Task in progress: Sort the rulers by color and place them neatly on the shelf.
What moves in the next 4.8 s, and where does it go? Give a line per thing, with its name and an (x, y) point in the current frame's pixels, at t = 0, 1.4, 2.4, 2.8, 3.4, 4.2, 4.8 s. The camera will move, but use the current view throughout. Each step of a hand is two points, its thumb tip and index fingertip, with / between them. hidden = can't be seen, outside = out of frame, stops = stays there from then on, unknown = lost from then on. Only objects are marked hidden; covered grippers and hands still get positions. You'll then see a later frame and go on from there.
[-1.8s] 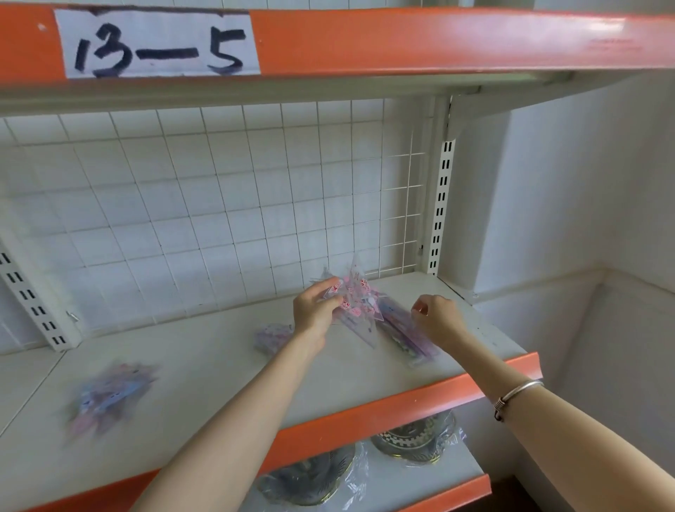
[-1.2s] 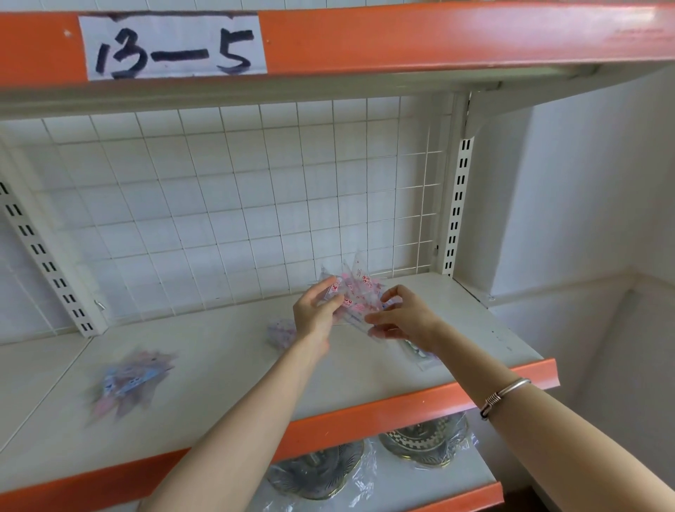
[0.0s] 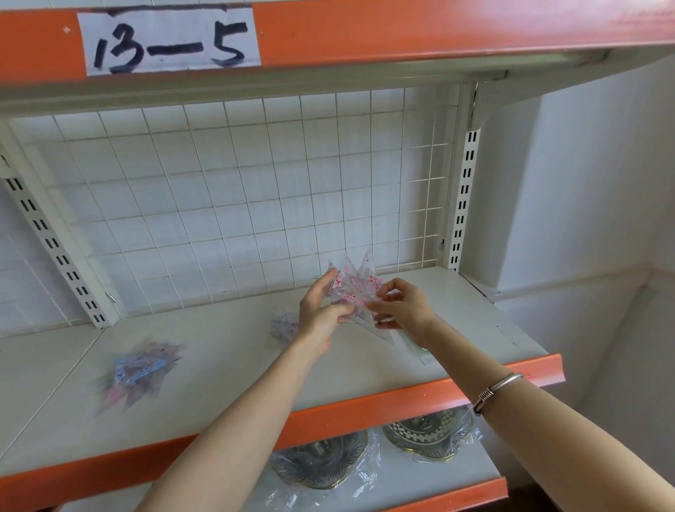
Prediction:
bunch of clear pink-patterned set squares: (355, 292) (248, 297) (179, 312) (128, 323) (73, 329) (128, 320) (123, 322)
small pink-patterned set square: hidden hidden hidden (184, 296) (123, 373) (137, 374) (137, 374)
left hand: (355, 309)/(337, 270) (247, 306)/(221, 279) (186, 328)/(154, 289) (129, 338)/(81, 304) (75, 344)/(32, 319) (126, 333)/(97, 307) (117, 331)/(84, 315)
right hand: (365, 308)/(381, 299) (265, 305)/(268, 307) (188, 326)/(195, 319) (200, 320)/(203, 317) (155, 369)/(154, 361) (149, 346)/(168, 329) (170, 348)/(169, 339)

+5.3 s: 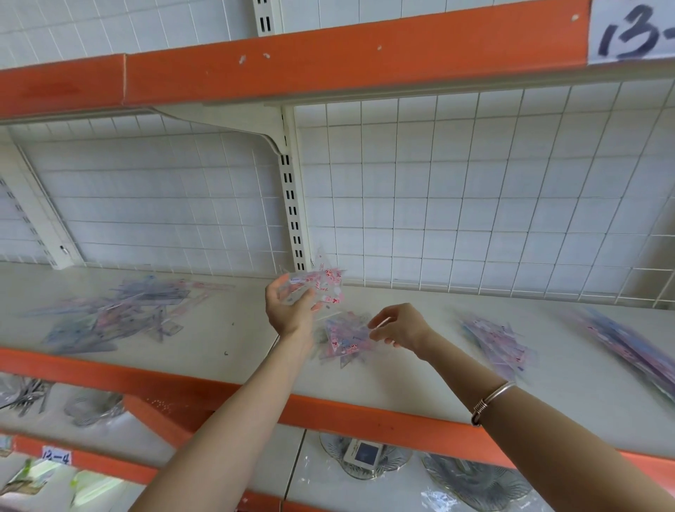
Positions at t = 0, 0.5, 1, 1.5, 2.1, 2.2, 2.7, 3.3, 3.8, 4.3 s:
bunch of clear pink-patterned set squares: (319, 285) (341, 289) (373, 292) (400, 286) (399, 292) (399, 292) (395, 289) (403, 290) (427, 298) (488, 297)
left hand: (312, 292)/(289, 275) (337, 297)/(316, 271) (363, 296)/(346, 270) (380, 301)/(366, 272) (386, 301)/(356, 266) (388, 304)/(353, 267) (377, 293)/(344, 265) (387, 291)/(378, 278) (418, 303)/(413, 284) (464, 302)/(462, 290)
right hand: (375, 338)/(372, 331) (383, 311)/(377, 313) (391, 307)/(395, 308) (429, 291)/(431, 289) (423, 298)/(429, 293) (423, 299)/(430, 294) (424, 305)/(431, 301) (418, 311)/(416, 301) (441, 313)/(442, 308) (500, 321)/(496, 312)

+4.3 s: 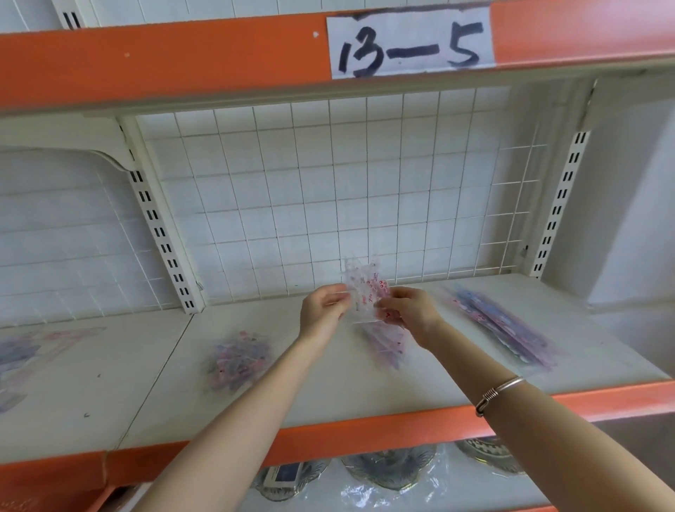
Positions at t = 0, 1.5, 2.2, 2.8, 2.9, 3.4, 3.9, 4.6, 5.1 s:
bunch of clear pink-patterned set squares: (365, 291) (386, 327) hidden hidden hidden hidden hidden hidden hidden
clear pink straight ruler: hidden hidden hidden hidden hidden (14, 351) outside outside (3, 320)
left hand: (348, 300)/(345, 289) (236, 328)/(238, 312) outside outside (8, 382)/outside outside outside outside outside
right hand: (380, 312)/(377, 304) (298, 325)/(290, 313) (66, 371)/(63, 358) (44, 369)/(39, 359) (51, 362)/(44, 353) (47, 344)/(40, 331) (34, 350)/(45, 326) (44, 355)/(42, 350) (19, 336)/(25, 338)

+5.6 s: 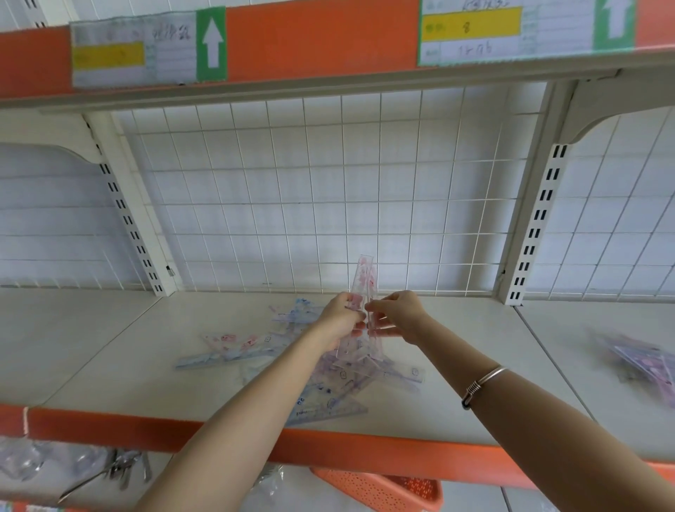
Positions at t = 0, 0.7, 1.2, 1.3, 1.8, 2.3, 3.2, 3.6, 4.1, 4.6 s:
clear pink straight ruler: (360, 292) (355, 299) (372, 298) (378, 304) (391, 316) (415, 312) (386, 340) (349, 349) (361, 334) (377, 328)
clear straight ruler with red print: (372, 302) (369, 303) (375, 302) (380, 306) (392, 318) (418, 315) (390, 342) (352, 350) (364, 335) (381, 328)
clear set square: hidden hidden hidden hidden (380, 355) (384, 336) (301, 313) (290, 318) (310, 321) (323, 320)
left hand: (360, 318)/(361, 302) (353, 316)/(366, 301) (358, 314)/(363, 300) (366, 328)/(364, 311) (376, 378)/(371, 340) (369, 338)/(375, 321) (279, 313)/(288, 301) (264, 319)/(273, 306) (282, 344)/(287, 326) (330, 350)/(306, 345)
right hand: (364, 311)/(371, 315) (362, 315)/(368, 305) (368, 305)/(368, 300) (377, 305)/(375, 300) (392, 317)/(390, 312) (419, 313)/(413, 306) (386, 353)/(376, 336) (366, 354)/(358, 343) (377, 340)/(369, 333) (370, 337)/(365, 323)

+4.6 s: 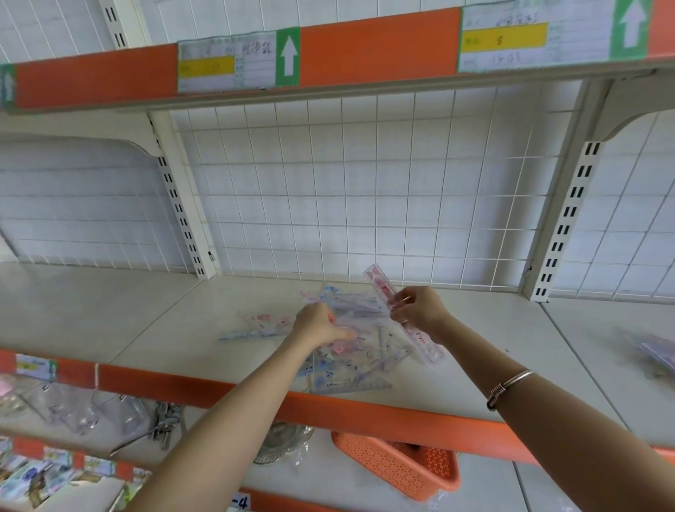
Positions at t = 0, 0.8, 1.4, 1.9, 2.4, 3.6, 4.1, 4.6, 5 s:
clear pink straight ruler: (403, 314) (396, 312) (382, 318) (385, 322) (390, 322) (445, 306) (541, 343) outside outside
clear straight ruler with red print: (406, 314) (400, 313) (385, 319) (388, 323) (393, 323) (447, 309) (544, 346) outside outside
bunch of pink and blue patterned set squares: (340, 340) (324, 322) (310, 349) (309, 344) (331, 342) (371, 312) (456, 321) (621, 344) outside
left hand: (357, 332)/(335, 326) (336, 326)/(336, 305) (309, 370)/(322, 347) (311, 366)/(320, 342) (329, 363)/(341, 336) (369, 314)/(367, 300) (470, 328)/(472, 299) (657, 352)/(660, 313) outside
right hand: (396, 321)/(392, 308) (390, 321)/(386, 308) (378, 327)/(371, 313) (381, 329)/(374, 315) (387, 330)/(380, 315) (442, 318)/(439, 306) (526, 345)/(529, 327) outside outside

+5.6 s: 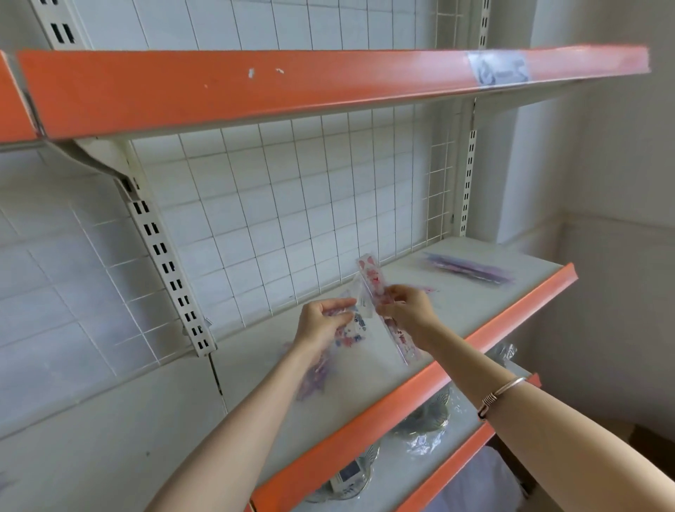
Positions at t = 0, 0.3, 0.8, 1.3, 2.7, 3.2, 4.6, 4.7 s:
clear pink straight ruler: (387, 308) (378, 303) (400, 281) (455, 260) (474, 268) stops
clear straight ruler with red print: (389, 309) (380, 304) (404, 281) (459, 259) (476, 268) stops
bunch of pink and blue patterned set squares: (354, 318) (350, 309) (377, 292) (408, 256) (410, 269) (370, 296) (357, 296) (357, 296)
left hand: (351, 316)/(354, 300) (352, 292)/(352, 287) (378, 273)/(374, 272) (407, 261)/(406, 252) (410, 272)/(399, 246) (374, 299)/(371, 275) (350, 288)/(342, 282) (349, 290)/(343, 283)
right hand: (379, 315)/(376, 299) (366, 309)/(370, 295) (386, 284)/(387, 279) (451, 260)/(450, 250) (431, 248)/(422, 243) (377, 281)/(369, 266) (380, 289)/(383, 287) (380, 288)/(384, 287)

